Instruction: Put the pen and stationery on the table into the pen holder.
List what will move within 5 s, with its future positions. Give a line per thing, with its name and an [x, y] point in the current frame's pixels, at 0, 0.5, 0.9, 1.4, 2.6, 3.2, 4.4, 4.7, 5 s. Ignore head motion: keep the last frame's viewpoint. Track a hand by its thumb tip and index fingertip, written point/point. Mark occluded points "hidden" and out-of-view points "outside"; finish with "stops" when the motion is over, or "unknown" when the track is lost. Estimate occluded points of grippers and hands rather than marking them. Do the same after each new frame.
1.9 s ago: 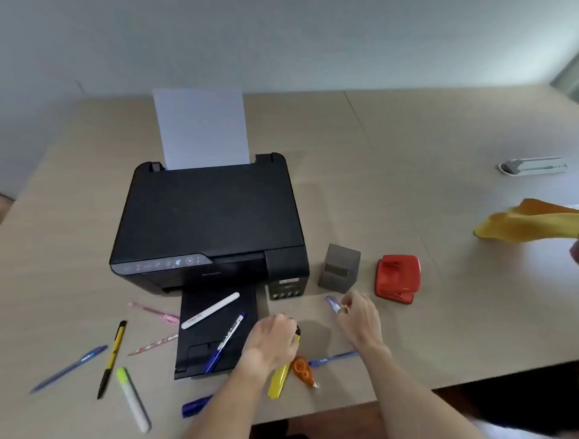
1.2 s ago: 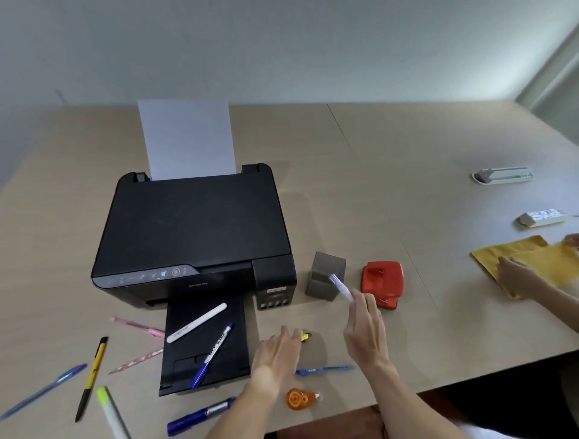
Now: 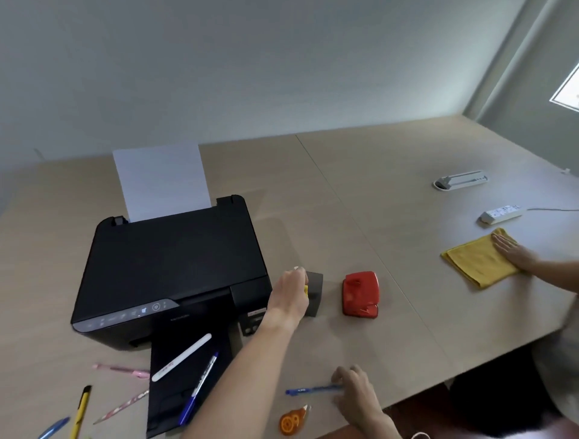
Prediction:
blue ballpoint pen: [314, 390] [319, 349] [323, 292] [319, 295] [319, 295] [319, 295] hidden hidden hidden
orange correction tape: [294, 420] [294, 420] [298, 419] [306, 365] hidden hidden hidden hidden hidden
white marker with blue cap: [199, 387] [199, 387] [199, 387] [199, 387] [203, 367] [191, 374] [298, 278] [311, 284] [313, 280]
thick blue marker: outside outside outside outside outside outside [319, 289] stops
left hand: [291, 289]/[303, 286] [295, 355]/[299, 358] [286, 435]/[284, 401] [301, 375]/[300, 352] [205, 402]/[196, 392] [178, 395]/[174, 396] [283, 267]/[290, 266] [288, 286]/[302, 275] [259, 330]/[275, 320]
right hand: [340, 399]/[335, 384] [343, 361]/[339, 364] [338, 288]/[333, 287] [347, 305]/[338, 294] [252, 429]/[254, 420] outside [327, 292]/[319, 271] [352, 335]/[343, 324] [317, 349]/[309, 348]

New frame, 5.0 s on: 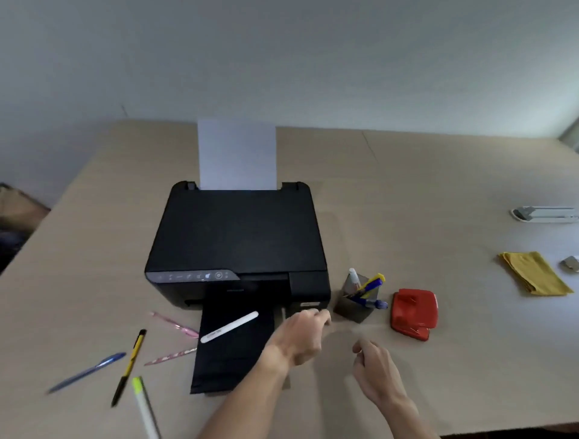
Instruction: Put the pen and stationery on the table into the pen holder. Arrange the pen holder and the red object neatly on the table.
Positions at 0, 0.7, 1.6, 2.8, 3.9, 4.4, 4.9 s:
long white pen: [229, 327] [225, 330] [333, 335] [363, 286] stops
white highlighter with green cap: [146, 408] [146, 408] [185, 328] [360, 291] hidden hidden [364, 302]
yellow and black pen: [128, 367] [128, 367] [128, 367] hidden [127, 366] [136, 364] [185, 322]
pink patterned pencil: [170, 357] [170, 357] [170, 357] hidden [154, 337] [156, 342] [262, 315]
left hand: [311, 324]/[327, 318] [147, 420]/[118, 436] [193, 330]/[197, 345] [362, 276]/[369, 277] [119, 399]/[94, 411] [118, 397]/[110, 400] [181, 299]/[186, 298]
right hand: [362, 358]/[354, 354] [247, 340]/[238, 321] [340, 345]/[337, 342] [385, 342]/[384, 323] [181, 348]/[173, 344] [171, 343]/[161, 334] [259, 326]/[256, 310]

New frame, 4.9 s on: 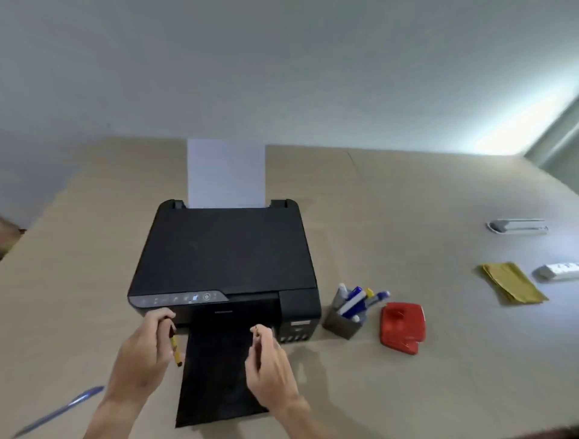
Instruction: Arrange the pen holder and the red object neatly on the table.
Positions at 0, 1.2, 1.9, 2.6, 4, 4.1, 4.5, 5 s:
yellow and black pen: [175, 347] [347, 294] [359, 305] stops
pink pen: [156, 346] [156, 346] [156, 346] [153, 351] [314, 365] [334, 350] [358, 306] [373, 309]
blue capped ballpoint pen: [60, 411] [60, 411] [60, 411] [90, 407] [313, 325] [327, 312] [342, 284] hidden
left hand: [170, 322]/[176, 321] [352, 286]/[353, 290] [193, 375]/[188, 383] [74, 429]/[76, 420] [311, 318]/[311, 318] [322, 302]/[325, 297] [343, 267]/[348, 264] [351, 294]/[356, 286]
right hand: [252, 348]/[248, 332] [384, 340]/[379, 342] [277, 348]/[278, 360] [183, 359]/[176, 345] [336, 337]/[338, 340] [358, 325]/[359, 326] [389, 292]/[386, 292] [386, 306]/[383, 292]

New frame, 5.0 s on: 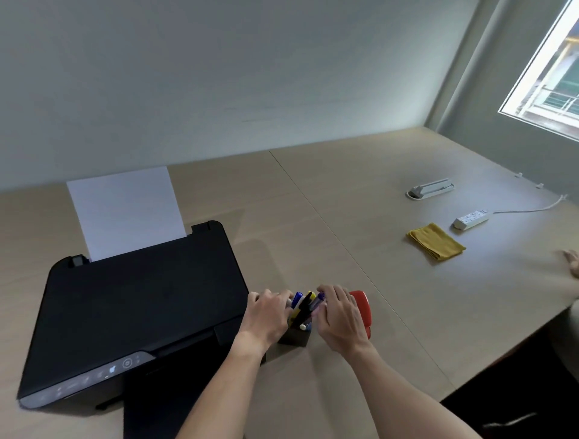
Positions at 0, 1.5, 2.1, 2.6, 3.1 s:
pink pen: [318, 309] [263, 240] stops
gray pen holder: [297, 331] [304, 322] [277, 274] [264, 254] hidden
red hole punch: [362, 311] [362, 311] [301, 275] [281, 257] [281, 253]
left hand: [289, 304]/[292, 293] [297, 315]/[296, 285] [271, 271]/[263, 249] [257, 251]/[247, 235] [265, 267]/[239, 237]
right hand: [323, 306]/[318, 292] [386, 317]/[363, 303] [309, 271]/[311, 257] [286, 251]/[289, 244] [285, 253]/[292, 246]

